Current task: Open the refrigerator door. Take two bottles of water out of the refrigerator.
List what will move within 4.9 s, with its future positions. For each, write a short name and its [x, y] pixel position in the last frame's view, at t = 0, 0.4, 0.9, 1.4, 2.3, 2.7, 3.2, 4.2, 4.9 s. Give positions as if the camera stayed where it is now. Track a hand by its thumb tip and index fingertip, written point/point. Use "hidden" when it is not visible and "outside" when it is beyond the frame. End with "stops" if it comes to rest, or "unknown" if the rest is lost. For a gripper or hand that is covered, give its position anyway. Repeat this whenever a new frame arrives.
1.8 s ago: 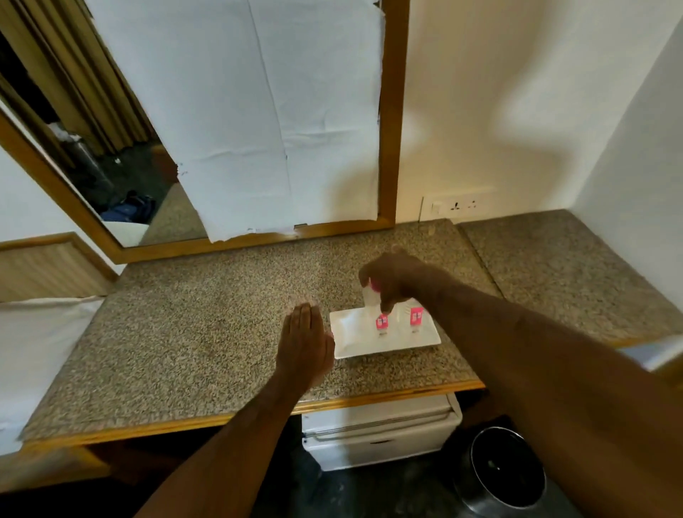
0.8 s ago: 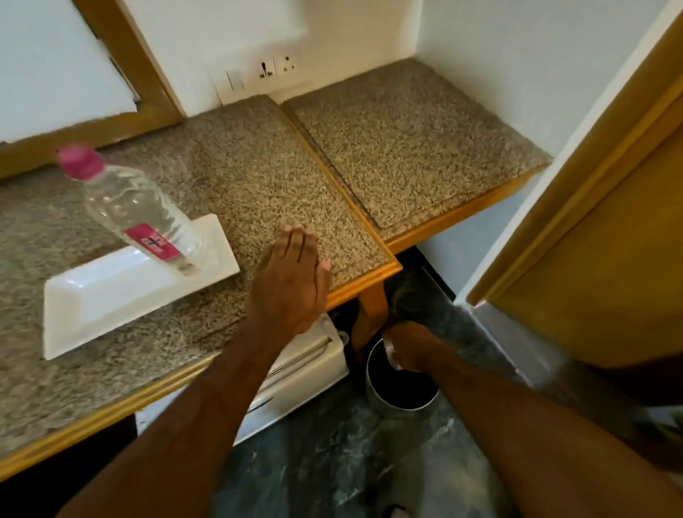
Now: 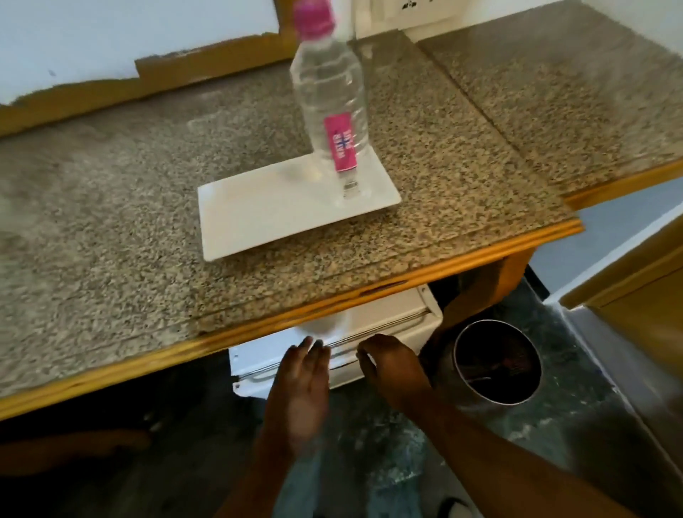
white mini refrigerator door: [344, 360] [364, 347] [365, 347] [365, 359] [416, 415] [478, 434] [491, 442] stops
clear water bottle with pink cap: hidden hidden hidden hidden [433, 428] [433, 428] [432, 410] [459, 506] outside
clear water bottle with pink cap: hidden hidden hidden hidden [432, 421] [432, 421] [432, 421] [439, 490] outside
left hand: [323, 381]/[325, 352] [261, 387]/[257, 385] [259, 392]/[256, 376] [267, 424]/[262, 412] [362, 446]/[361, 430] [402, 407]/[414, 393] [407, 384]/[419, 381] [417, 443]/[414, 424] [376, 487]/[369, 471]
right hand: [362, 353]/[361, 352] [300, 374]/[301, 354] [295, 377]/[300, 363] [302, 398]/[306, 382] outside/[423, 502] outside/[500, 501] [446, 453]/[458, 442] [461, 481]/[471, 472] outside/[447, 515]

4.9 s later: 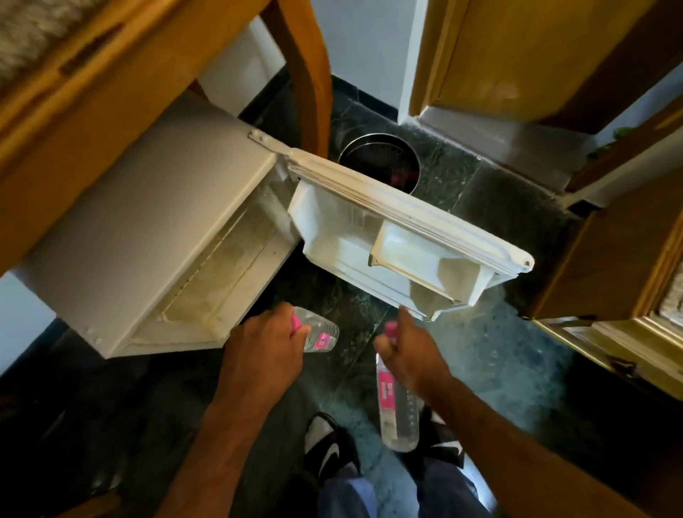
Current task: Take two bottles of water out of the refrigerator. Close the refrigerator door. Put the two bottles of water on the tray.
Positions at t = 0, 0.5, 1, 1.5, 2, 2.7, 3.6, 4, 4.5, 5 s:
white mini refrigerator door: [397, 233] [380, 229] [300, 269] [223, 287] [157, 257] hidden hidden hidden hidden hidden
clear water bottle with pink cap: [315, 330] [252, 317] [130, 379] outside outside hidden hidden hidden hidden hidden
clear water bottle with pink cap: [396, 395] [431, 311] [374, 420] [312, 389] [267, 337] [146, 302] hidden hidden hidden hidden
left hand: [304, 325]/[291, 319] [284, 306]/[269, 296] [218, 341]/[202, 341] [112, 373]/[90, 367] [29, 350]/outside outside unknown
right hand: [377, 329]/[391, 308] [415, 248]/[442, 228] [318, 345]/[329, 293] [241, 335]/[255, 333] [193, 321]/[184, 284] [49, 263]/[73, 241] unknown

